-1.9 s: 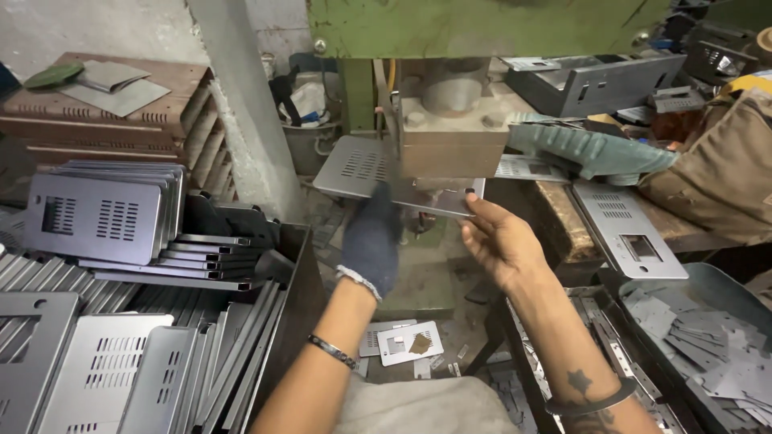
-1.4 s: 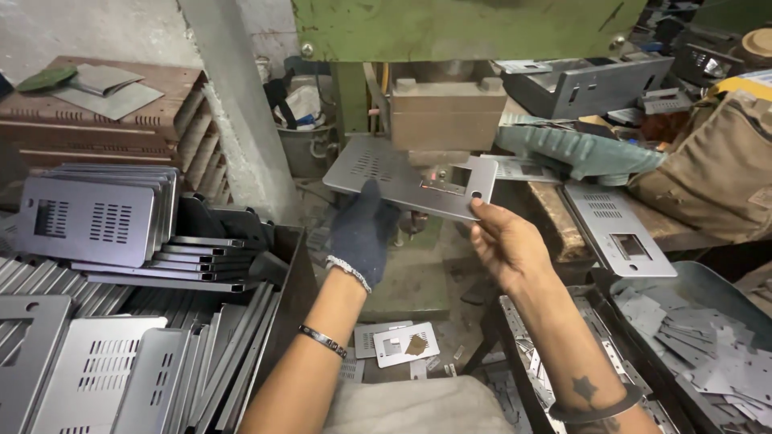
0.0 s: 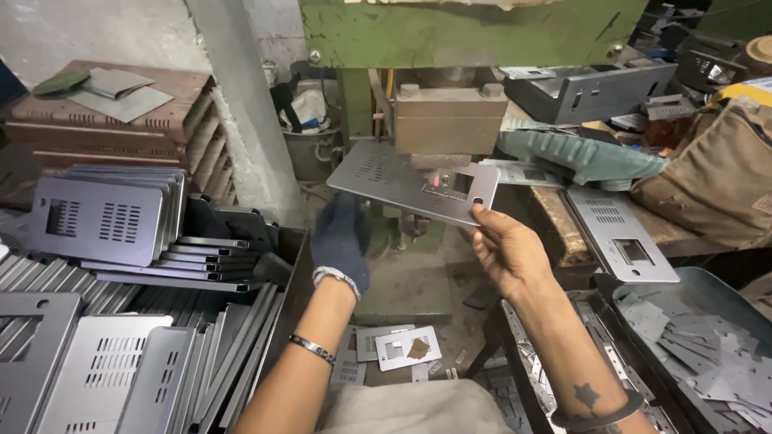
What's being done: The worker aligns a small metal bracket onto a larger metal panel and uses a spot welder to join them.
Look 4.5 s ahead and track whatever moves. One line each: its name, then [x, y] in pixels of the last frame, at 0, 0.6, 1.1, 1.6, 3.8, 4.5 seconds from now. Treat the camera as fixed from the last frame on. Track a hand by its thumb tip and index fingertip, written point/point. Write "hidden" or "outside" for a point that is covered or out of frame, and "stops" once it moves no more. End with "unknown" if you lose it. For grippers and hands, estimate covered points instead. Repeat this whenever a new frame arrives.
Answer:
vented metal panel with square cutout: [413, 184] [411, 188] [411, 188] [386, 180] [457, 361] [443, 321]
small square metal plate: hidden hidden hidden hidden [557, 309] [444, 356]
left hand: [342, 199]/[354, 195] [342, 199]/[359, 195] [370, 190]/[374, 182] [345, 183]/[351, 176] [424, 433]/[439, 383] [418, 379]/[422, 344]
right hand: [480, 209]/[480, 211] [481, 209]/[477, 212] [485, 216]/[483, 213] [456, 203]/[456, 207] [561, 319]/[566, 303] [456, 356]/[464, 350]

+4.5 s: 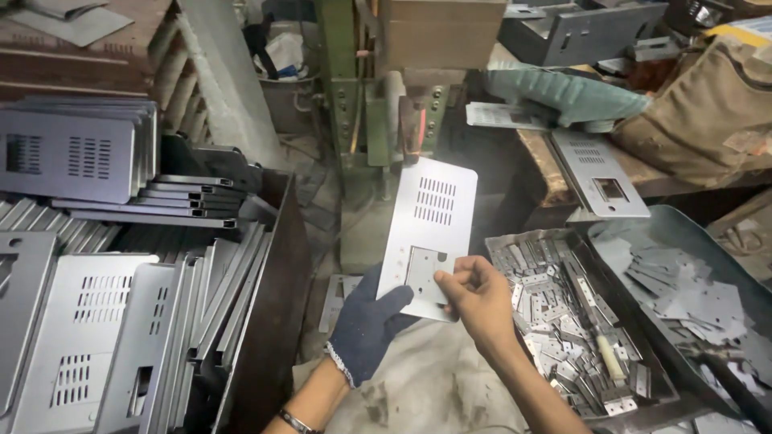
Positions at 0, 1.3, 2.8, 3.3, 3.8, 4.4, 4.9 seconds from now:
vented metal panel with square cutout: [428, 239] [445, 248] [461, 226] [443, 137] [424, 135] [425, 119] [425, 134]
small square metal plate: [429, 275] [435, 284] [453, 258] [442, 157] [430, 143] stops
left hand: [405, 289]/[408, 261] [407, 294]/[411, 268] [427, 265]/[427, 247] [418, 164]/[422, 161] [405, 145]/[408, 144] [396, 155]/[406, 161] [400, 147]/[407, 149]
right hand: [441, 274]/[449, 270] [465, 269]/[465, 246] [484, 245]/[483, 232] [470, 140]/[468, 138] [452, 119]/[449, 119] [456, 123]/[462, 124] [458, 123]/[460, 122]

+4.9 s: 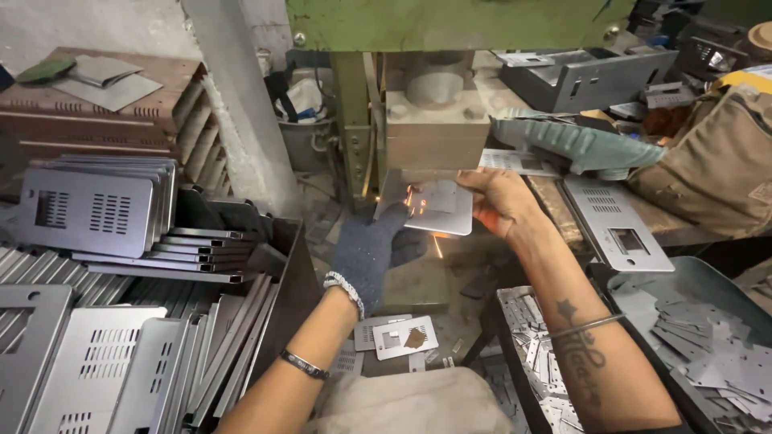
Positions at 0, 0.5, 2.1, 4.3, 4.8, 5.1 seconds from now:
vented metal panel with square cutout: [427, 190] [428, 177] [425, 196] outside stops
vented metal panel with square cutout: [24, 357] [24, 357] [24, 357] [24, 357] [7, 361] [76, 292]
left hand: [401, 208]/[408, 207] [397, 210]/[404, 211] [399, 196]/[404, 197] [37, 352]/outside [70, 364]/[19, 364] [113, 323]/[72, 330]
right hand: [461, 176]/[463, 176] [459, 169]/[456, 168] [458, 174]/[450, 166] unknown

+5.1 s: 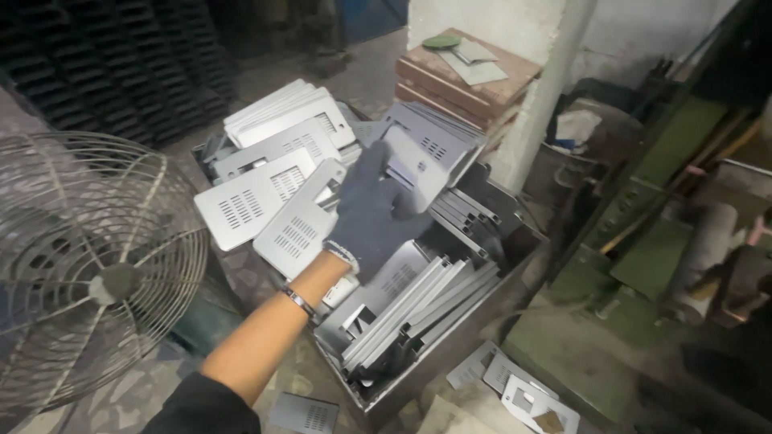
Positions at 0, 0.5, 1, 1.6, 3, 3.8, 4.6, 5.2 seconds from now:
vented metal panel with square cutout: [392, 193] [644, 351] [626, 406] [637, 417] [638, 327] [650, 319] [648, 314] [640, 313]
small metal hinge bracket: hidden [671, 350] [671, 375] [677, 378] [712, 397] [727, 382] [726, 375] [717, 369]
left hand: [422, 227]/[398, 216] [691, 433]/[651, 376] outside/[663, 294] outside/[679, 307] [656, 375]/[662, 374] [670, 354]/[677, 345] [666, 345]/[672, 339] [658, 342]/[665, 338]

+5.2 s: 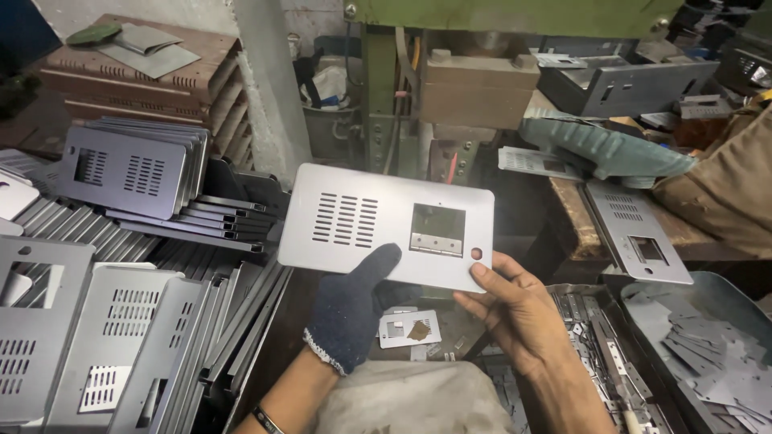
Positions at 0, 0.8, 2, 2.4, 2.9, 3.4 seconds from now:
vented metal panel with square cutout: [387, 228] [395, 194] [409, 157] [417, 157] [416, 161] [397, 154]
small metal hinge bracket: [435, 245] [440, 205] [452, 166] [455, 164] [455, 169] [436, 163]
left hand: [389, 252]/[397, 243] [397, 208]/[398, 200] [370, 165]/[370, 158] [374, 164]/[373, 161] [368, 167]/[369, 162] [347, 165]/[355, 156]
right hand: [478, 266]/[471, 257] [483, 223]/[474, 216] [489, 175]/[488, 173] [495, 175]/[494, 176] [498, 178]/[494, 180] [477, 173]/[477, 175]

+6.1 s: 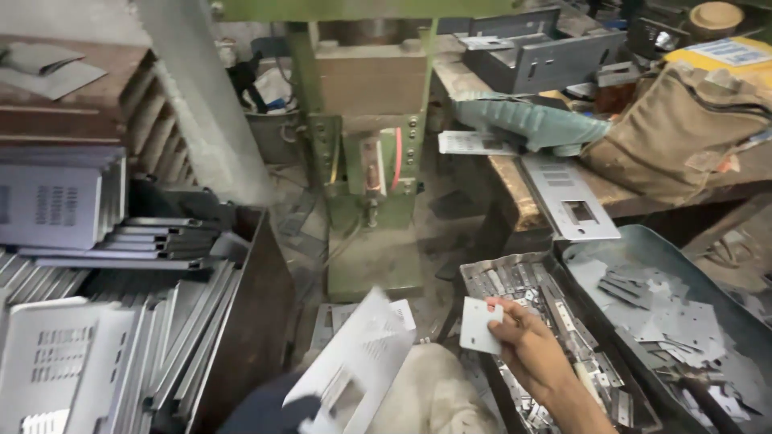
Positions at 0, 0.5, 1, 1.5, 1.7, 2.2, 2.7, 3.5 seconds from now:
vented metal panel with square cutout: hidden [405, 268] [404, 266] [405, 267] [405, 267] [407, 266] [407, 266] [410, 185]
small square metal plate: [481, 325] [409, 306] [408, 299] [401, 300] [401, 300] [402, 299] [402, 299] [411, 203]
right hand: [494, 323]/[489, 302] [424, 291]/[427, 290] [428, 287]/[441, 288] [431, 279]/[436, 268] [431, 280]/[436, 268] [431, 282]/[435, 268] [432, 282]/[438, 269] [440, 186]/[444, 181]

